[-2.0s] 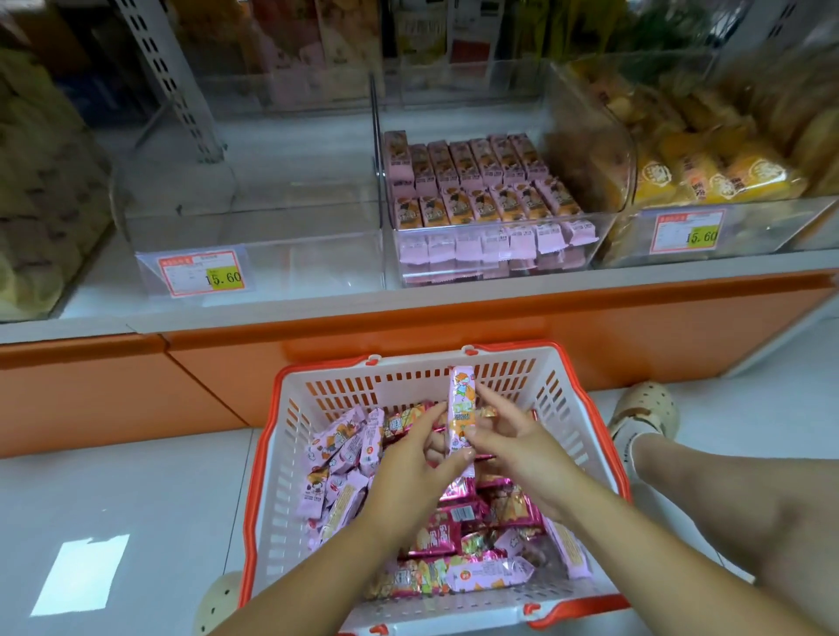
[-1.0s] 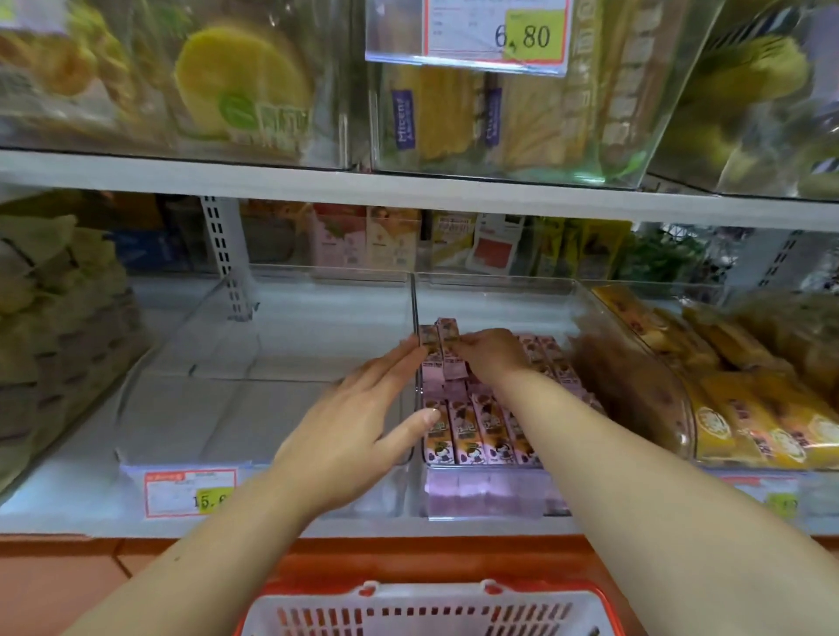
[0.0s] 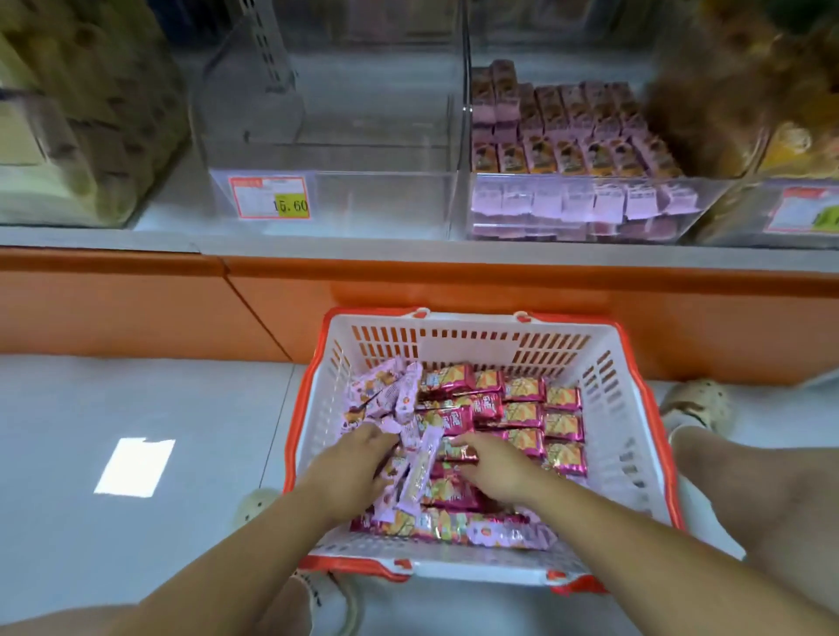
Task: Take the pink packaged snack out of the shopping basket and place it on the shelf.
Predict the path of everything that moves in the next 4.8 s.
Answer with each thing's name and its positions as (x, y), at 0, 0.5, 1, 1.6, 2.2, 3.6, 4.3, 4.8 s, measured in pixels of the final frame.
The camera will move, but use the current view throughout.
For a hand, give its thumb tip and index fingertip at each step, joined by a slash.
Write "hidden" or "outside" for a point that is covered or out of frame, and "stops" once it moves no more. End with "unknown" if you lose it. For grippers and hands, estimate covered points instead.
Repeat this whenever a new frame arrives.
light pink snack bar: hidden (405, 438) (463, 423) (501, 409) (515, 338) (532, 90) stops
left hand: (387, 474)/(398, 433) (382, 470)/(385, 423) (452, 449)/(457, 399) (503, 448)/(493, 400) (522, 357)/(510, 320) (409, 176)/(408, 135) (427, 421)/(415, 403) (405, 412)/(420, 385)
right hand: (459, 467)/(449, 438) (397, 444)/(421, 429) (471, 413)/(475, 408) (516, 399)/(522, 395) (520, 354)/(541, 301) (594, 103)/(584, 77) (491, 425)/(489, 415) (501, 430)/(496, 418)

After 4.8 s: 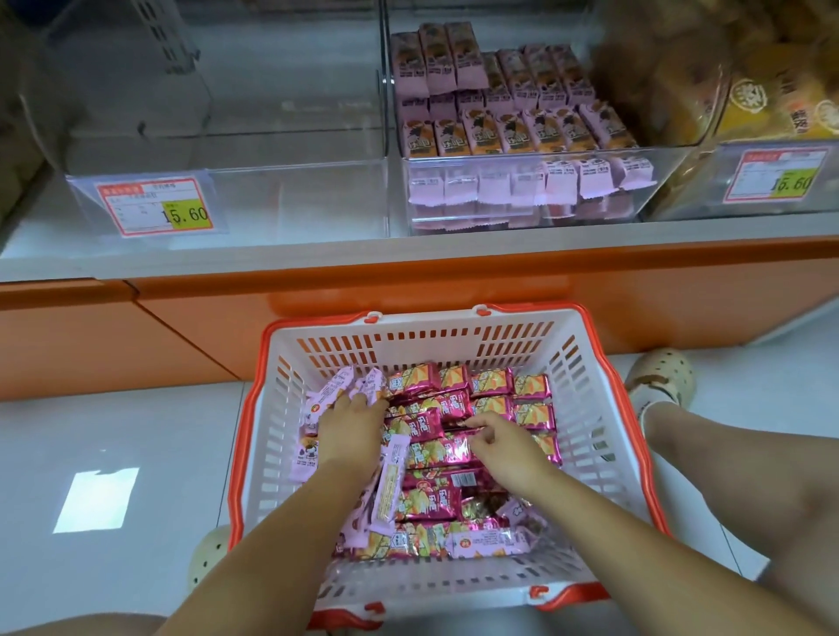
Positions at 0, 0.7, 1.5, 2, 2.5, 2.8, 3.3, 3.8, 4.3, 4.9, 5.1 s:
light pink snack bar: (366, 391) (430, 431) (499, 280) (528, 4) (495, 50) stops
light pink snack bar: hidden hidden hidden hidden hidden hidden (360, 455) (367, 456) (433, 446) (452, 438) (448, 428)
left hand: (368, 424)/(382, 393) (400, 427)/(396, 394) (463, 273)/(461, 215) (409, 59)/outside (411, 59)/outside (373, 94)/(357, 2) (359, 518)/(373, 465) (361, 489)/(370, 449) (429, 488)/(412, 447) (430, 466)/(437, 422) (423, 438)/(431, 401)
right hand: (472, 433)/(465, 419) (447, 453)/(453, 419) (493, 337)/(507, 298) (512, 28)/(538, 30) (478, 65)/(503, 47) (531, 30)/outside (432, 500)/(409, 459) (392, 472)/(394, 455) (442, 446)/(454, 411) (470, 441)/(468, 398) (466, 449)/(469, 424)

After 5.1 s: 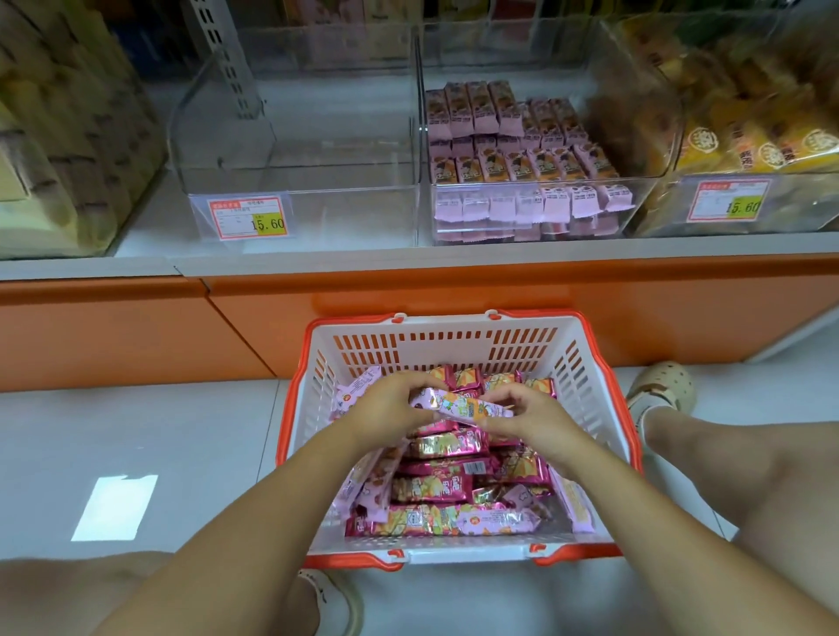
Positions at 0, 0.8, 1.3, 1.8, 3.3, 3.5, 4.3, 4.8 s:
light pink snack bar: (461, 407) (559, 91) (529, 107) stops
light pink snack bar: (498, 521) hidden hidden hidden (473, 460) (474, 457) (501, 295) (564, 77)
left hand: (439, 415)/(447, 386) (439, 121)/(430, 68) (436, 112)/(437, 57) (420, 200)/(421, 164) (454, 468)/(458, 439) (459, 470)/(462, 436) (478, 269)/(483, 210) (446, 125)/(431, 51)
right hand: (476, 425)/(479, 406) (560, 98)/(565, 94) (523, 101)/(535, 104) (564, 117)/(561, 82) (483, 443)/(484, 448) (487, 439)/(485, 444) (525, 316)/(521, 283) (567, 77)/(576, 97)

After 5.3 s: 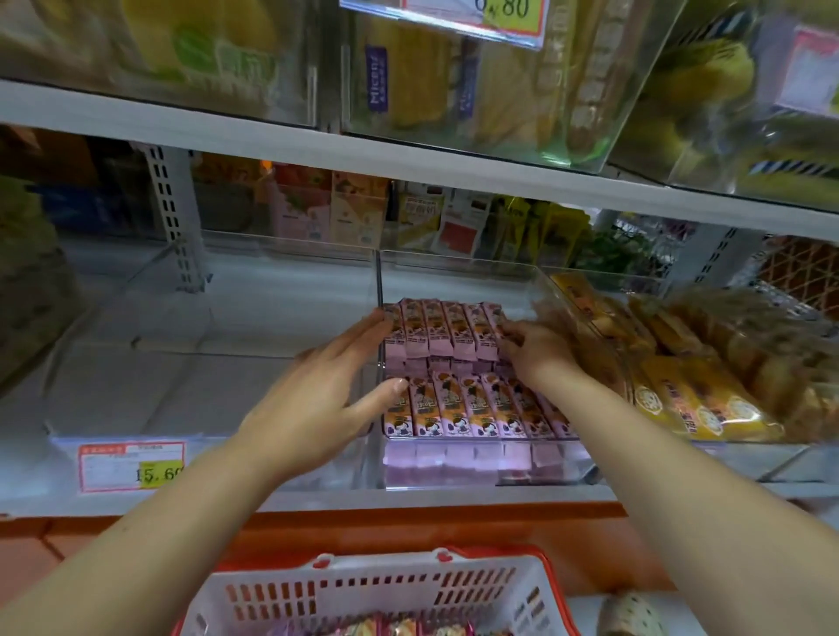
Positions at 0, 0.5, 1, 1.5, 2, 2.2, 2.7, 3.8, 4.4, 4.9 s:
light pink snack bar: outside outside outside outside outside outside (492, 592) (525, 328) stops
left hand: (410, 380)/(400, 304) outside/(401, 594) outside outside outside outside (412, 533)/(409, 473) (393, 364)/(405, 301) (392, 370)/(397, 324) outside
right hand: (499, 338)/(501, 322) outside/(452, 617) outside outside outside outside (490, 622)/(492, 550) (519, 330)/(520, 314) (547, 353)/(555, 311) outside

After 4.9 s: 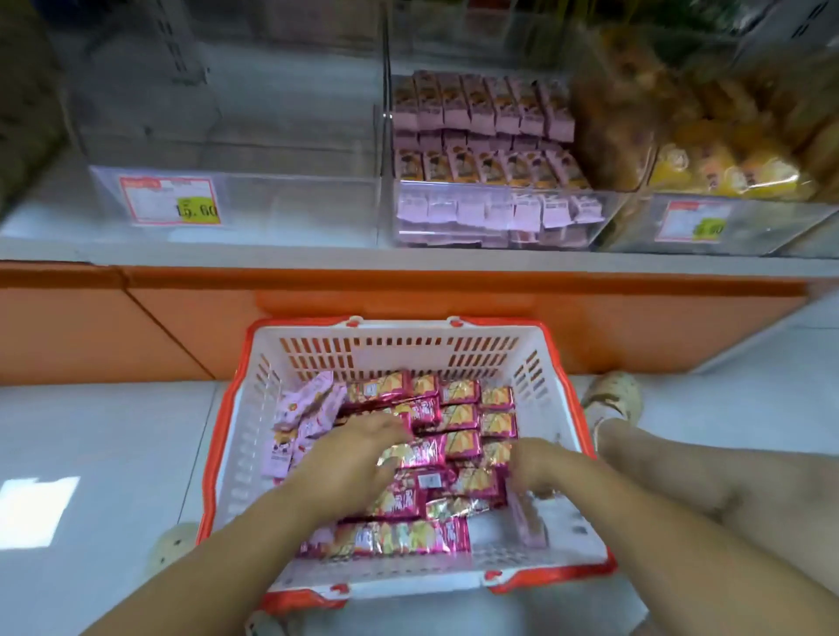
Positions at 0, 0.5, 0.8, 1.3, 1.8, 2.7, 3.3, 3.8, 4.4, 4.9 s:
light pink snack bar: (527, 515) (507, 493) (450, 470) (428, 452) (441, 425) (460, 84) (411, 149) stops
light pink snack bar: (303, 399) (303, 399) (303, 399) (303, 399) (303, 399) (303, 399) (303, 399) (303, 399) (306, 393) (366, 405)
left hand: (400, 448)/(417, 423) (375, 485)/(387, 462) (415, 492)/(424, 444) (420, 468)/(421, 431) (437, 460)/(431, 424) (408, 140)/(393, 66) (392, 141)/(377, 66) (307, 442)/(305, 396) (303, 454)/(298, 403) (340, 422)/(333, 370)
right hand: (511, 483)/(520, 486) (519, 518)/(511, 483) (471, 459)/(466, 452) (454, 432)/(456, 423) (453, 405)/(452, 385) (455, 109)/(458, 78) (431, 126)/(434, 106) (367, 386)/(360, 374) (317, 416)/(318, 402) (397, 409)/(378, 396)

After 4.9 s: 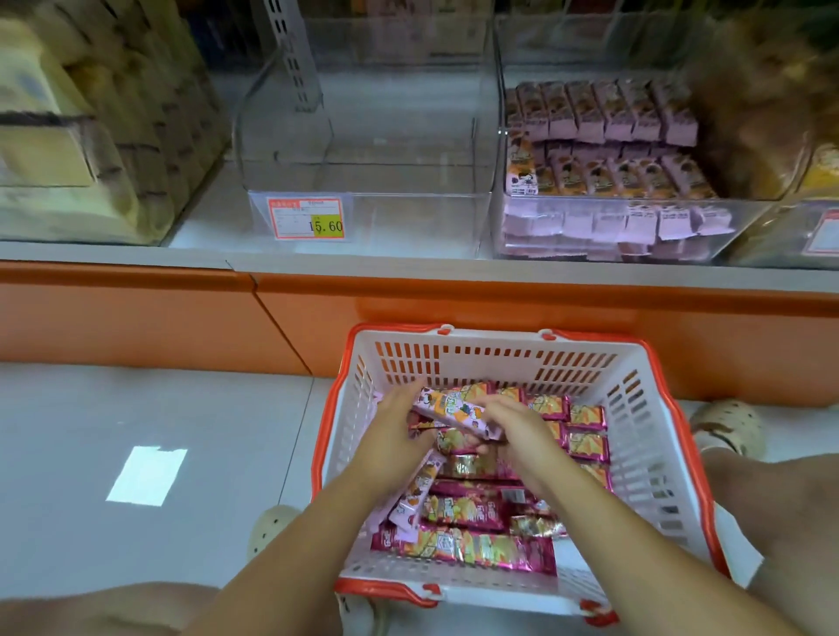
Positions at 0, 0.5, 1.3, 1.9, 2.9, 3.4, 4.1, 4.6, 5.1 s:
light pink snack bar: (458, 412) (503, 413) (530, 377) (627, 230) (547, 168) stops
light pink snack bar: (414, 411) (414, 411) (414, 411) (414, 411) (414, 411) (414, 409) (446, 424) (505, 419) (534, 397)
left hand: (432, 425)/(426, 375) (472, 414)/(462, 381) (526, 419)/(514, 352) (513, 152)/(499, 79) (438, 210)/(439, 156) (410, 437)/(403, 397) (425, 437)/(426, 389) (495, 430)/(495, 409) (533, 437)/(525, 410)
right hand: (488, 419)/(469, 403) (538, 425)/(522, 407) (532, 396)/(538, 367) (625, 238)/(603, 194) (594, 161)/(589, 114) (433, 411)/(425, 390) (468, 406)/(453, 415) (550, 412)/(541, 404) (540, 408)/(558, 370)

